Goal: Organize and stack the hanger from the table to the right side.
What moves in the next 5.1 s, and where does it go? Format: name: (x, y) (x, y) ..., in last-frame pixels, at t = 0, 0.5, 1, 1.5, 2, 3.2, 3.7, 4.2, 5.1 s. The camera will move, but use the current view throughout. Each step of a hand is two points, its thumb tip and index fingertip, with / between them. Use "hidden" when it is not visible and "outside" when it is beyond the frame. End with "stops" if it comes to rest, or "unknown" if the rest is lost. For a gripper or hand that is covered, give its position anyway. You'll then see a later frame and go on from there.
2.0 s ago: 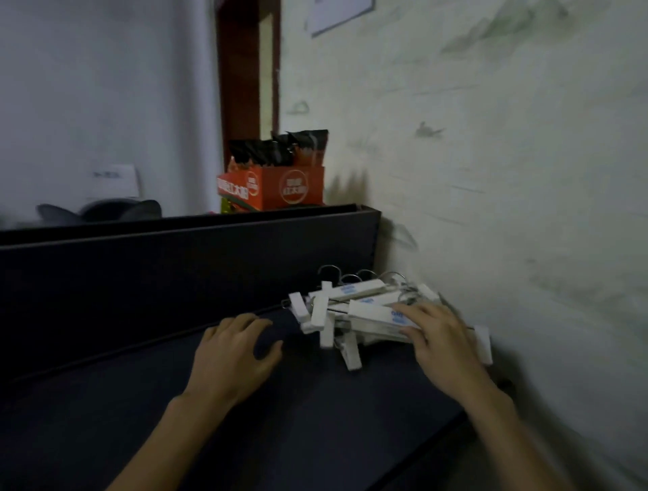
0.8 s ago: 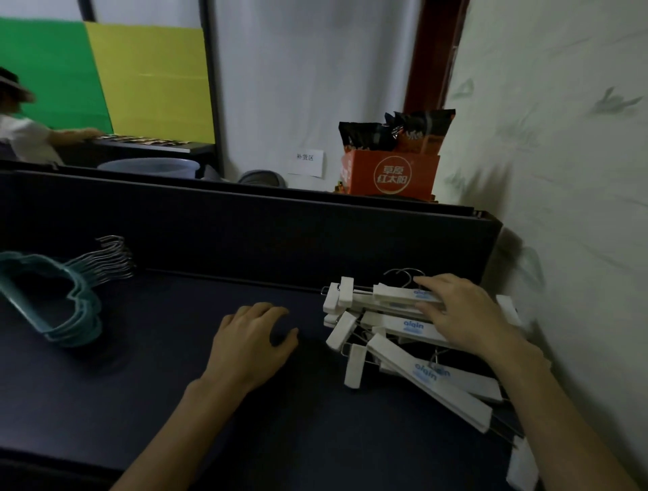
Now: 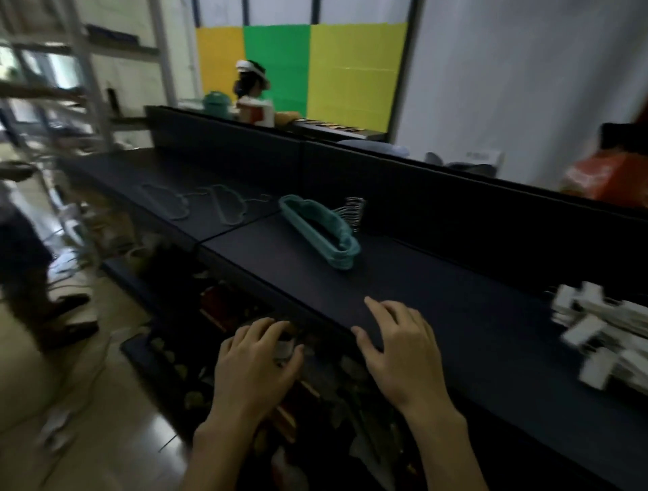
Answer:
teal hanger: (164, 200) (164, 200) (164, 200) (164, 200) (164, 200) (163, 197) (162, 196) (159, 192) (207, 223)
teal hanger: (229, 203) (229, 203) (229, 203) (229, 203) (229, 203) (224, 200) (193, 200) (172, 192) (196, 244)
left hand: (304, 346)/(289, 323) (83, 406)/(79, 387) (29, 313)/(19, 307) (31, 269)/(24, 267) (73, 205)/(82, 201) (147, 196)/(180, 187) (142, 194)/(179, 189) (137, 190)/(178, 185) (185, 231)/(213, 220)
right hand: (355, 329)/(367, 298) (156, 370)/(169, 330) (75, 288)/(86, 262) (68, 255)/(77, 238) (103, 194)/(121, 181) (202, 195)/(234, 188) (175, 192)/(202, 180) (149, 188)/(179, 174) (165, 239)/(203, 218)

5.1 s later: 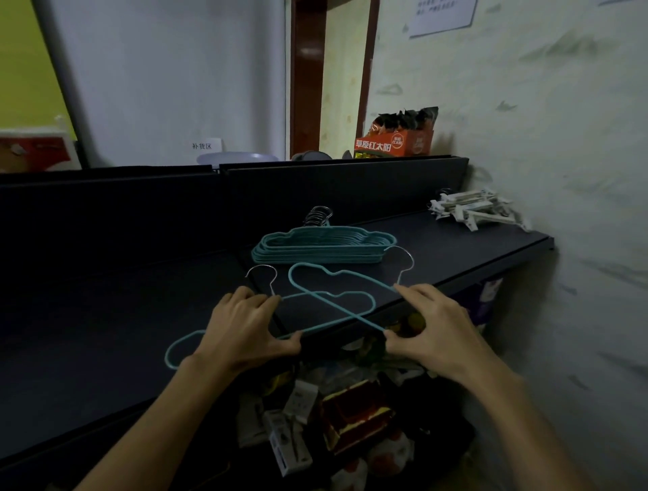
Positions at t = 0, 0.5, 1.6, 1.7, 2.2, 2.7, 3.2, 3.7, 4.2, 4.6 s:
teal hanger: (273, 319) (298, 263) (327, 242) (329, 242) hidden hidden hidden hidden hidden hidden
teal hanger: (391, 309) (389, 245) (399, 219) (396, 222) (342, 234) (328, 236) hidden hidden hidden hidden
stack of teal hangers: (323, 246) (323, 246) (323, 246) (323, 246) (323, 246) (323, 246) (329, 246) (326, 250) (324, 252) (301, 258)
left hand: (297, 339)/(268, 311) (318, 272)/(299, 251) (344, 241)/(333, 219) (343, 240)/(334, 214) (286, 245)/(262, 218) (269, 245)/(249, 222) (295, 249)/(279, 216) (293, 262)/(282, 219) (298, 261)/(278, 218) (276, 273)/(251, 225)
right hand: (381, 332)/(391, 276) (382, 263)/(391, 228) (394, 229)/(398, 204) (391, 231)/(393, 207) (341, 241)/(338, 214) (325, 244)/(322, 217) (377, 247)/(384, 219) (362, 262)/(373, 215) (365, 262)/(374, 216) (343, 267)/(352, 216)

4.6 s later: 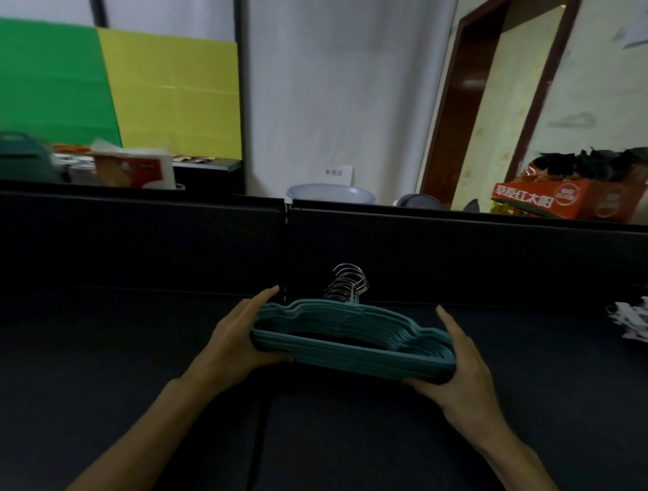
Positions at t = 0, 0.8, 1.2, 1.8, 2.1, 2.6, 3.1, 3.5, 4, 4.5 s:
stack of teal hangers: (351, 340) (289, 328) (288, 328) (281, 327) (283, 326) (283, 328) (280, 327) stops
left hand: (294, 360)/(281, 285) (188, 352)/(176, 287) (186, 347)/(168, 287) (188, 355)/(170, 285) (190, 349)/(171, 280) (186, 342)/(174, 297) (189, 344)/(175, 298) (187, 346)/(173, 297) (180, 345)/(174, 299) (180, 313)/(199, 290)
right hand: (401, 383)/(435, 308) (293, 359)/(338, 287) (285, 353)/(325, 290) (289, 360)/(329, 293) (291, 358)/(329, 297) (289, 355)/(320, 305) (285, 353)/(315, 308) (282, 352)/(314, 308) (286, 358)/(312, 308) (291, 319)/(286, 288)

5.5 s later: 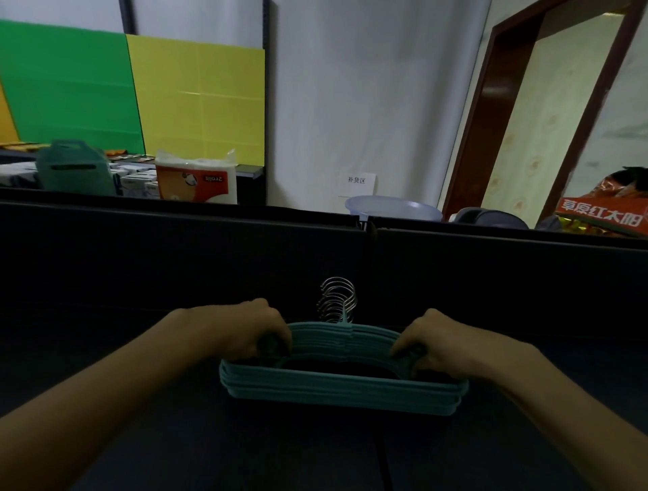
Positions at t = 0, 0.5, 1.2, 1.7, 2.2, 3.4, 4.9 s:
left hand: (264, 350)/(294, 347) (264, 352)/(297, 351) (276, 358)/(290, 358) (268, 359)/(287, 358) (271, 359)/(291, 359) (273, 338)/(291, 341) (273, 359)/(296, 361)
right hand: (411, 367)/(386, 349) (405, 360)/(383, 351) (418, 361)/(389, 360) (415, 363)/(393, 363) (408, 367)/(391, 366) (411, 360)/(392, 346) (414, 363)/(390, 363)

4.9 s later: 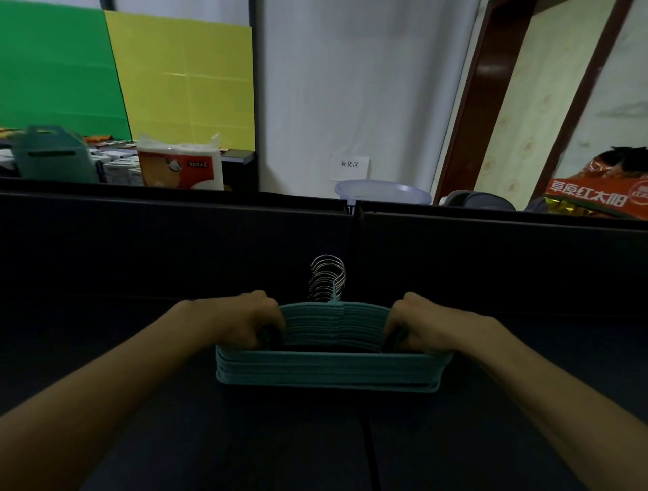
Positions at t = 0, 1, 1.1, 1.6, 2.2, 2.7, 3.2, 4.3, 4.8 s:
left hand: (262, 343)/(285, 344) (263, 345)/(282, 347) (256, 343)/(280, 350) (256, 336)/(281, 341) (285, 322)/(293, 315) (278, 368)/(251, 300) (272, 359)/(249, 315) (268, 387)/(247, 316) (259, 386)/(245, 313)
right hand: (399, 343)/(376, 344) (396, 351)/(375, 345) (397, 350)/(375, 344) (392, 349)/(384, 346) (390, 330)/(379, 313) (396, 385)/(413, 319) (394, 372)/(411, 324) (393, 398)/(420, 319) (395, 394)/(416, 324)

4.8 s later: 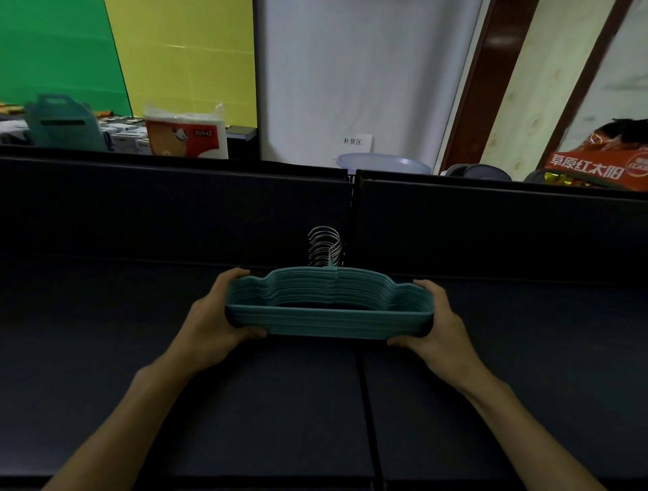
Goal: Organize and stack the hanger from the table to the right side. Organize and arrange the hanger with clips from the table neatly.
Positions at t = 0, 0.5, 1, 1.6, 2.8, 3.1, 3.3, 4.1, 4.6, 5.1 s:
stack of teal hangers: (330, 304) (324, 301) (321, 303) (304, 313) hidden hidden hidden hidden hidden hidden
left hand: (265, 335)/(252, 270) (260, 331)/(243, 264) (262, 330)/(235, 256) (534, 451)/(512, 381) outside outside outside outside outside outside
right hand: (388, 343)/(409, 282) (380, 338)/(401, 276) (379, 342)/(427, 267) outside outside outside outside outside outside outside

